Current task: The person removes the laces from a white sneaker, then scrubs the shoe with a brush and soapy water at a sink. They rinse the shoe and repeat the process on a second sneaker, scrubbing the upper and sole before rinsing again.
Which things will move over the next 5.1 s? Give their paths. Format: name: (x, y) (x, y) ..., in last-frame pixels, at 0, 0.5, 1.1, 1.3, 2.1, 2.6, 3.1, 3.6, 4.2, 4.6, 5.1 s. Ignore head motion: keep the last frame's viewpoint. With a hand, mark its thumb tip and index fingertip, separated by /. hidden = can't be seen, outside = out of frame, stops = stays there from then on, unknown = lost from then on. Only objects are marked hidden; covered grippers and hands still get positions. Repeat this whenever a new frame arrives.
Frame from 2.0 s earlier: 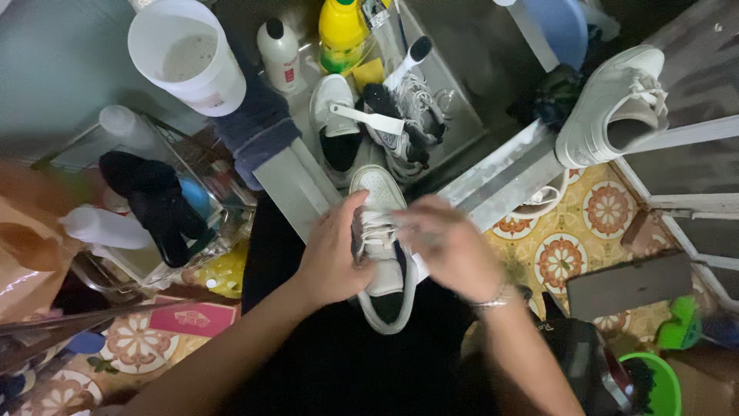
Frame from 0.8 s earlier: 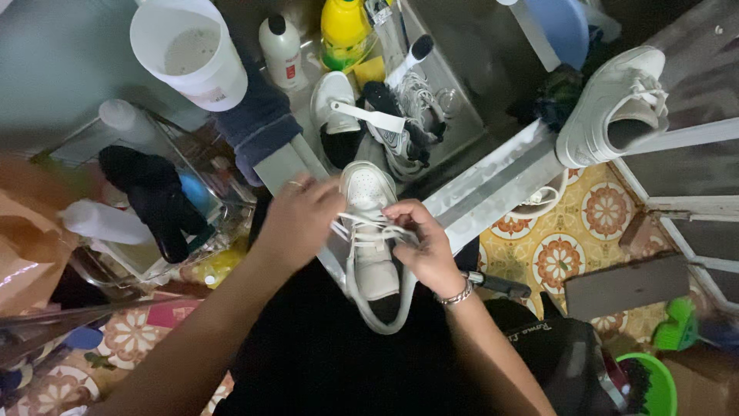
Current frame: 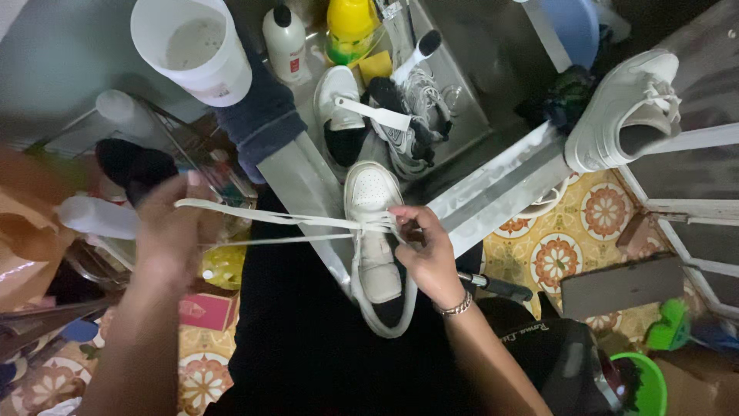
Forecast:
white shoelace: (318, 223) (336, 229) (401, 212) (414, 212) (461, 233) (404, 227) (402, 224) (384, 214) (333, 203) (309, 218) (263, 223)
left hand: (209, 177)/(204, 188) (305, 248)/(308, 208) (374, 244)/(383, 204) (374, 244)/(383, 203) (384, 245)/(386, 193) (379, 242)/(376, 217) (368, 221)/(370, 202) (357, 194)/(360, 184) (285, 174)/(285, 176) (192, 209)/(188, 200) (89, 194)/(102, 217)
right hand: (401, 248)/(393, 211) (380, 227)/(386, 225) (440, 205)/(445, 206) (463, 174)/(475, 186) (571, 209)/(579, 239) (429, 269)/(444, 238) (407, 262)/(420, 242) (409, 262)/(424, 241) (415, 261)/(434, 242) (414, 261)/(436, 240) (403, 266)/(406, 211)

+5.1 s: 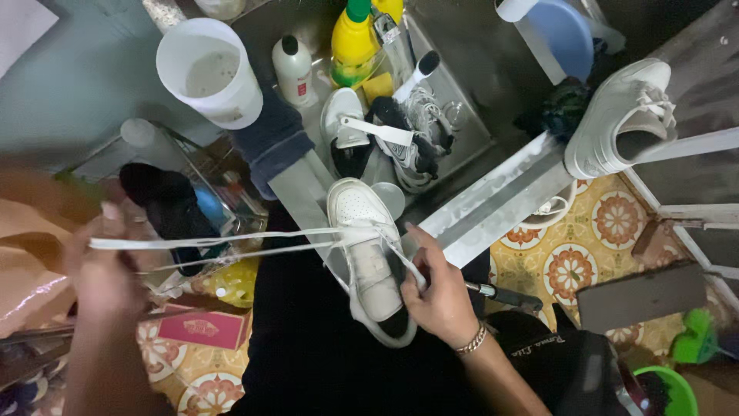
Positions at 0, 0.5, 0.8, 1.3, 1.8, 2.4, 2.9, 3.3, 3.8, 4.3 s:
white sneaker: (371, 260) (379, 259) (389, 261) (389, 263) (395, 202) (443, 125) stops
white shoelace: (271, 239) (330, 234) (383, 214) (582, 298) (603, 394) (574, 303) (429, 243) (485, 212) (374, 220) outside
left hand: (110, 215)/(121, 236) (296, 273)/(291, 238) (390, 256)/(386, 193) (383, 254)/(391, 200) (373, 163)/(370, 135) (465, 274)/(453, 288) (413, 212)/(429, 230) (377, 237)/(380, 234) (365, 183)/(392, 189) outside
right hand: (408, 281)/(410, 226) (379, 232)/(383, 220) (400, 217)/(402, 214) outside outside outside (444, 273)/(441, 249) (526, 195)/(508, 203) (375, 236)/(377, 217) (428, 237)/(435, 218)

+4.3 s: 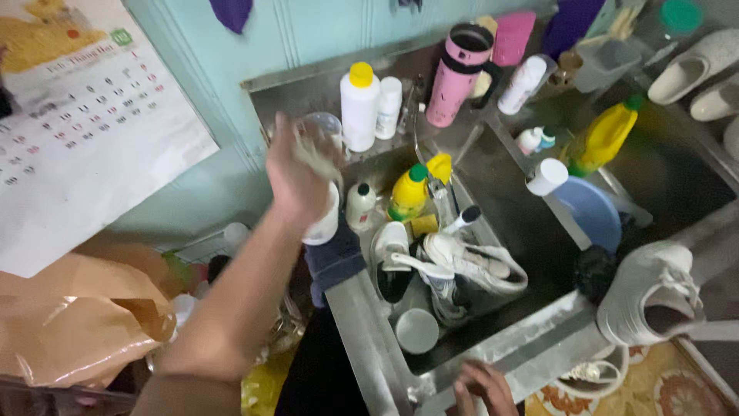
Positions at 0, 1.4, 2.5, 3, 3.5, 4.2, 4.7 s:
white sneaker: (650, 295) (600, 305) outside outside outside outside outside
white shoelace: (677, 283) (614, 298) outside outside outside outside outside
left hand: (289, 129)/(314, 141) (355, 338)/(357, 328) outside outside outside outside outside
right hand: (456, 374)/(463, 354) (548, 335)/(569, 342) outside outside outside outside outside

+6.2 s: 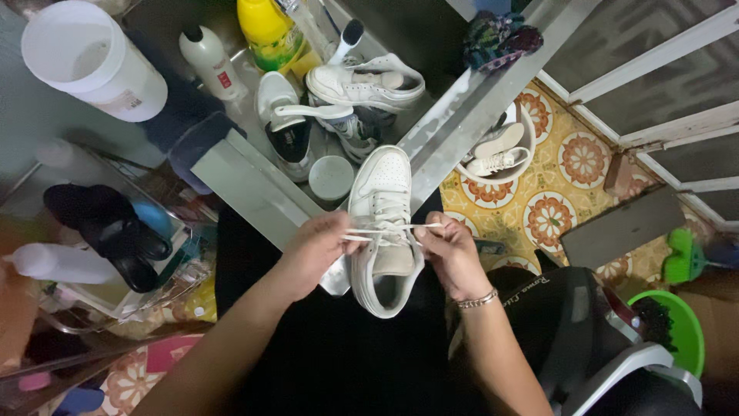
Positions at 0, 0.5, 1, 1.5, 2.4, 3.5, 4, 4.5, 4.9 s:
white sneaker: (385, 230) (391, 229) (391, 229) (390, 230) (390, 238) (371, 229) (374, 231) (370, 231) (382, 253)
white shoelace: (390, 225) (400, 225) (402, 230) (396, 230) (390, 232) (352, 216) (376, 213) (376, 217) (400, 235)
left hand: (350, 224)/(358, 240) (357, 216)/(353, 204) (371, 299)/(368, 289) (385, 233)/(380, 229) (380, 243)/(363, 224) (283, 149)/(287, 172) (360, 242)/(358, 190) (369, 244)/(356, 175) (358, 244)/(368, 203)
right hand: (420, 228)/(434, 236) (477, 214)/(474, 224) (454, 293)/(466, 289) (416, 236)/(420, 232) (435, 235)/(450, 252) (406, 249)/(416, 222) (395, 226)/(399, 215) (385, 232)/(386, 218) (436, 237)/(460, 247)

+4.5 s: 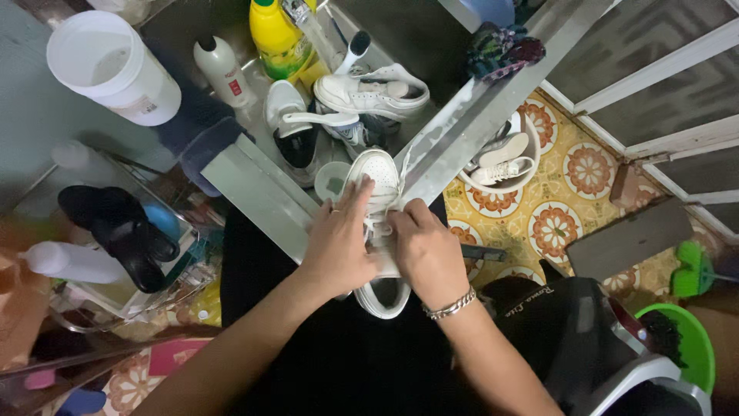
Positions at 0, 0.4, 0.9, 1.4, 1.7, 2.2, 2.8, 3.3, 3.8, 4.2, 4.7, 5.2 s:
white sneaker: (376, 231) (388, 253) (388, 248) (389, 247) (370, 244) (357, 243) (359, 243) (357, 239) (356, 240) (362, 252) (366, 260) (363, 250)
white shoelace: (382, 217) (405, 237) (433, 241) (417, 226) (387, 217) (347, 210) (309, 211) (305, 208) (358, 218) (369, 226) (367, 229) (465, 223)
left hand: (374, 245)/(364, 176) (364, 244)/(375, 205) (368, 246)/(378, 217) (382, 244)/(387, 225) (370, 219)/(367, 224) (322, 173)/(321, 156) (241, 171)/(234, 168) (247, 208)/(255, 171) (358, 235)/(379, 189) (364, 246)/(381, 202) (360, 242)/(379, 214) (346, 237)/(374, 205)
right hand: (391, 232)/(393, 218) (441, 239)/(465, 250) (510, 252)/(523, 247) (397, 275)/(416, 233) (398, 261)/(416, 219) (395, 262)/(410, 223) (394, 268)/(408, 221) (382, 227)/(388, 212) (376, 223)/(377, 212) (364, 236)/(376, 229) (359, 234)/(384, 237) (575, 209)/(576, 211)

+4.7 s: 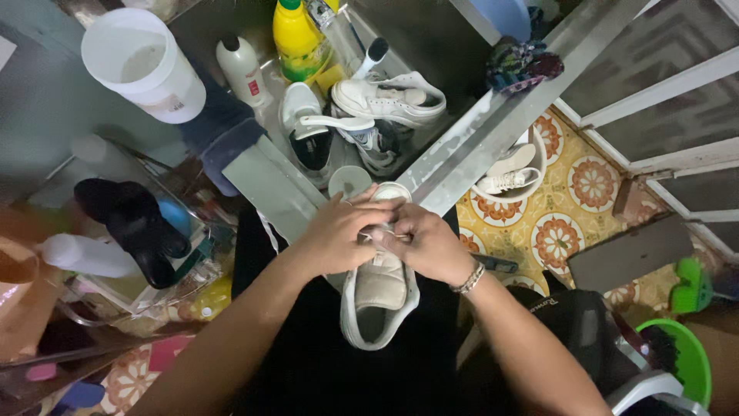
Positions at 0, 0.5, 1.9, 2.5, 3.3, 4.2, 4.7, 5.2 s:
white sneaker: (380, 266) (377, 256) (357, 256) (359, 256) (364, 256) (357, 249) (362, 247) (378, 254)
white shoelace: (381, 235) (477, 232) (359, 223) (318, 214) (234, 220) (339, 208) (523, 250) hidden
left hand: (374, 247)/(393, 220) (360, 242)/(389, 211) (329, 187)/(336, 174) (254, 163)/(249, 159) (76, 185)/(107, 185) (346, 233)/(330, 174) (342, 238)/(357, 175) (364, 247)/(370, 179)
right hand: (374, 239)/(398, 243) (586, 222)/(587, 225) (393, 291)/(393, 250) (404, 290)/(402, 253) (409, 286)/(406, 252) (372, 213)/(377, 208) (694, 286)/(680, 262) (649, 367)/(665, 361)

